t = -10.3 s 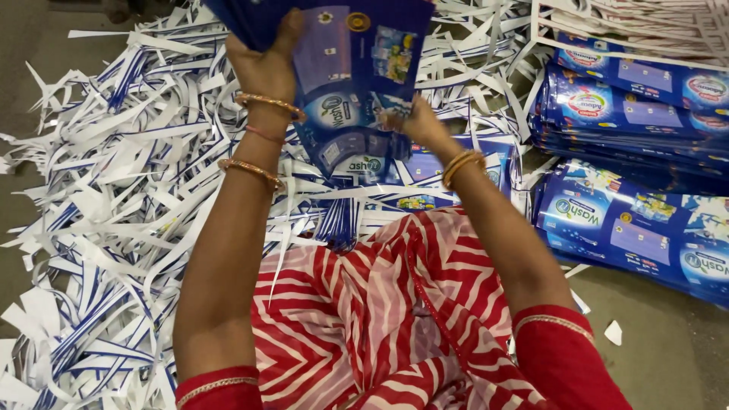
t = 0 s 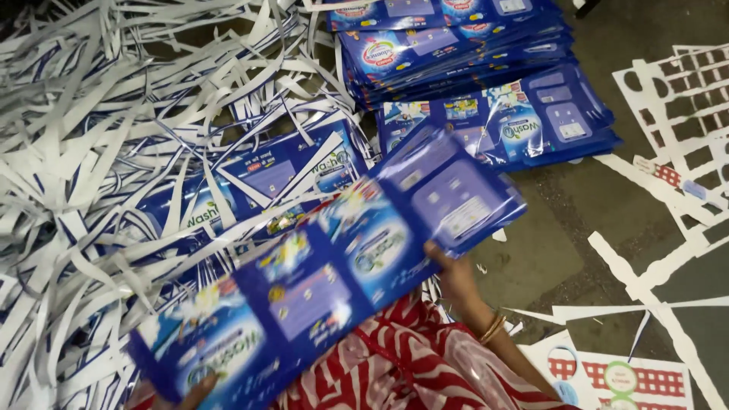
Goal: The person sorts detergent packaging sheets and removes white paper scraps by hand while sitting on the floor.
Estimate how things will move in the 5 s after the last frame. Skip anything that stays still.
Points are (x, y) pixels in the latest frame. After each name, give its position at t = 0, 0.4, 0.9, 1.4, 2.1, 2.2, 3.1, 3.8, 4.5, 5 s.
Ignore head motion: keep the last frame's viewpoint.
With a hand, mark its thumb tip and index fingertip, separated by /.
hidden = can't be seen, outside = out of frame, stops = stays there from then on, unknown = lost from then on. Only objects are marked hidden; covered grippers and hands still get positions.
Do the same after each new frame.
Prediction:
bundle of blue Wash detergent sheets: (330, 279) (512, 120) (495, 129) (479, 106) stops
clump of white paper scraps: hidden hidden hidden hidden (191, 233) (191, 233) (151, 215) outside hidden hidden
right hand: (431, 247)/(432, 236) (614, 123)/(610, 106) (507, 162)/(510, 160) (484, 136)/(508, 150) (444, 159)/(478, 157) (424, 175)/(449, 163) (313, 220)/(320, 196) (321, 226)/(326, 206) (261, 216)/(261, 200) (258, 220)/(256, 210)

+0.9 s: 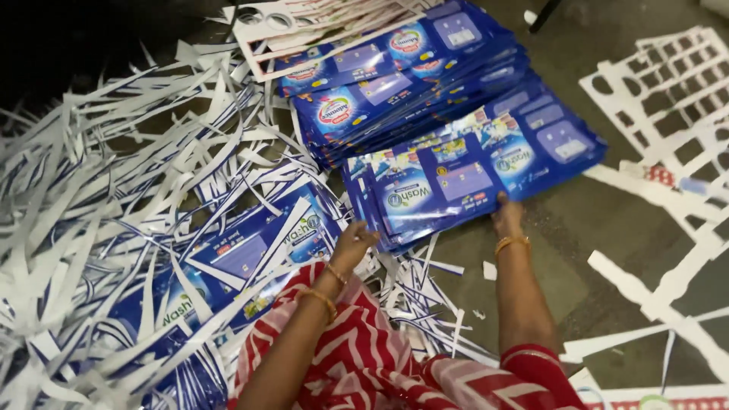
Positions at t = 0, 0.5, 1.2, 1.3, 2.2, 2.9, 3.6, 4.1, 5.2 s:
bundle of blue Wash detergent sheets: (473, 171) (456, 145) stops
clump of white paper scraps: hidden hidden (179, 325) (179, 325) (139, 312) outside hidden hidden hidden
few loose white paper strips: hidden hidden hidden hidden hidden (163, 294) (163, 294) (175, 277) outside
left hand: (377, 234)/(367, 223) (287, 293)/(279, 279) (258, 288)/(238, 249) (266, 287)/(249, 239) (188, 320)/(190, 314) outside outside (226, 244)/(179, 232) outside
right hand: (496, 190)/(499, 188) (468, 169)/(495, 178) (429, 201)/(464, 194) (410, 224)/(433, 208) (298, 296)/(302, 270) (308, 300)/(311, 278) (247, 297)/(247, 279) (246, 299)/(243, 288) (214, 263)/(211, 252)

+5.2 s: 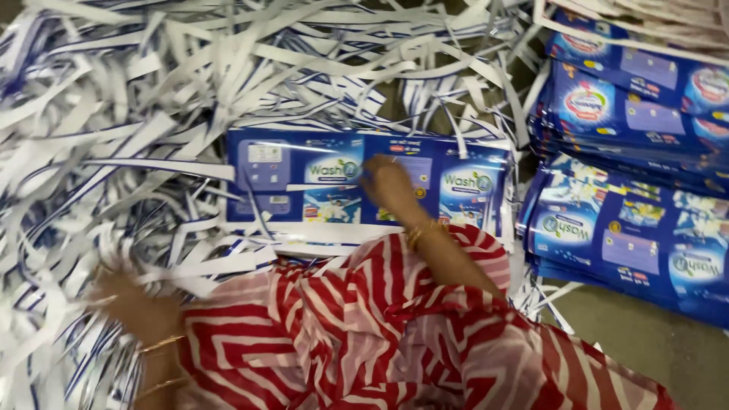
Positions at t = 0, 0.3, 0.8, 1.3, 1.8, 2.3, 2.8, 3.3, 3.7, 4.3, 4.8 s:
bundle of blue Wash detergent sheets: (364, 184) (364, 184) (364, 184) (364, 184) (363, 184) (366, 189) (365, 191) (357, 198) (368, 266) (386, 267) (382, 260)
bunch of white and blue edge trimmings: hidden hidden hidden hidden hidden hidden hidden hidden hidden (398, 198) (479, 121)
left hand: (235, 262)/(221, 233) (356, 257)/(345, 218) (359, 257)/(355, 228) (357, 255)/(353, 227) (330, 250)/(318, 244) (328, 237)/(331, 243) (337, 237)/(341, 245) (308, 285)/(317, 229) (315, 276)/(316, 254) (331, 275)/(332, 260) (331, 273)/(333, 257)
right hand: (362, 180)/(364, 169) (363, 144)/(365, 133) (364, 136)/(368, 138) (466, 106)/(473, 93) (355, 156)/(365, 129) (354, 183)/(369, 161) (369, 183)/(374, 172) (398, 180)/(411, 153) (384, 252)/(399, 232) (382, 192)/(381, 197) (469, 113)/(460, 126)

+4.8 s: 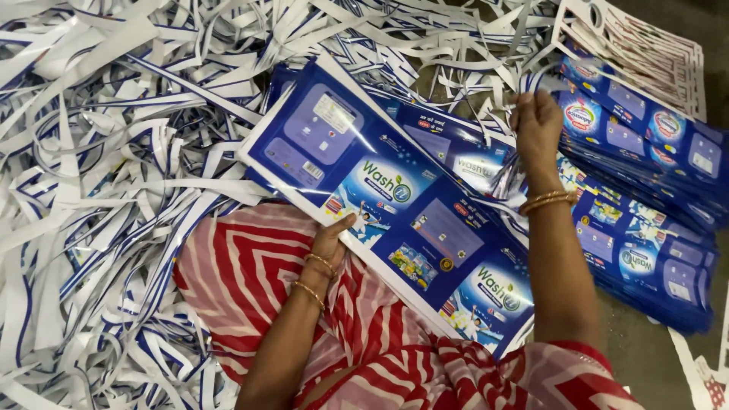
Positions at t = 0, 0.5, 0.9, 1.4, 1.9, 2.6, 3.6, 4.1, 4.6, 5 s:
bundle of blue Wash detergent sheets: (399, 214) (401, 212) (397, 211) (396, 219) (405, 222) (404, 222) (390, 227) (390, 227) (398, 211) (397, 209)
bunch of white and blue edge trimmings: (526, 102) (507, 167) (484, 189) (657, 83) (567, 93) hidden (444, 123) stops
bunch of white and blue edge trimmings: hidden hidden hidden hidden hidden hidden hidden hidden (341, 237) (334, 215)
left hand: (352, 216)/(351, 204) (350, 217)/(344, 202) (347, 218)/(342, 204) (347, 221)/(345, 208) (354, 224)/(349, 209) (351, 225)/(350, 212) (347, 245)/(348, 239) (347, 255)/(347, 247) (351, 246)/(341, 231) (357, 218)/(347, 212)
right hand: (529, 91)/(516, 101) (504, 171)/(501, 158) (481, 203)/(488, 203) outside/(723, 68) (511, 61)/(533, 58) unknown

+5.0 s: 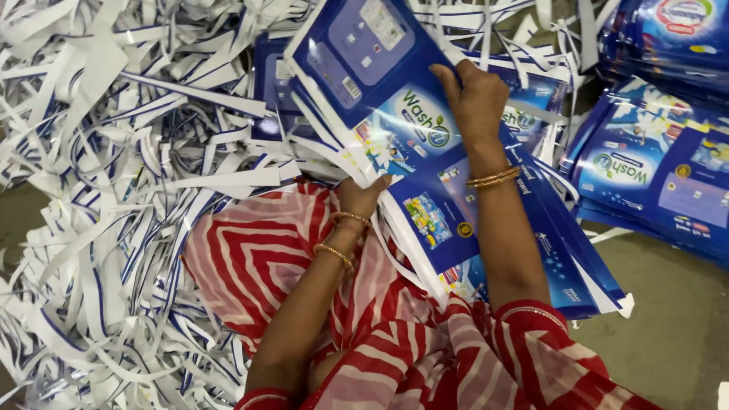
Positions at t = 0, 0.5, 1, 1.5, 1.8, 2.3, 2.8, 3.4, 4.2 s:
bundle of blue Wash detergent sheets: (431, 165) (434, 163) (432, 154) (439, 154) (442, 153) (445, 155) (439, 169) (453, 154) (466, 168)
bunch of white and blue edge trimmings: (364, 177) (367, 214) (367, 180) (325, 226) (332, 208) (363, 179) (372, 182) (325, 226) (282, 232)
left hand: (389, 179)/(381, 172) (382, 200)/(392, 184) (395, 179)/(389, 160) (350, 224)/(350, 202) (344, 204)/(357, 188) (386, 170)/(391, 158) (389, 180)/(386, 168) (349, 220)/(348, 198) (272, 230)/(295, 207)
right hand: (433, 66)/(459, 86) (457, 53)/(467, 81) (457, 54)/(469, 73) (474, 45)/(482, 65) (473, 51)/(481, 73) (464, 51)/(461, 74) (439, 71)/(448, 91) (476, 51)/(484, 77) (480, 84)/(489, 76)

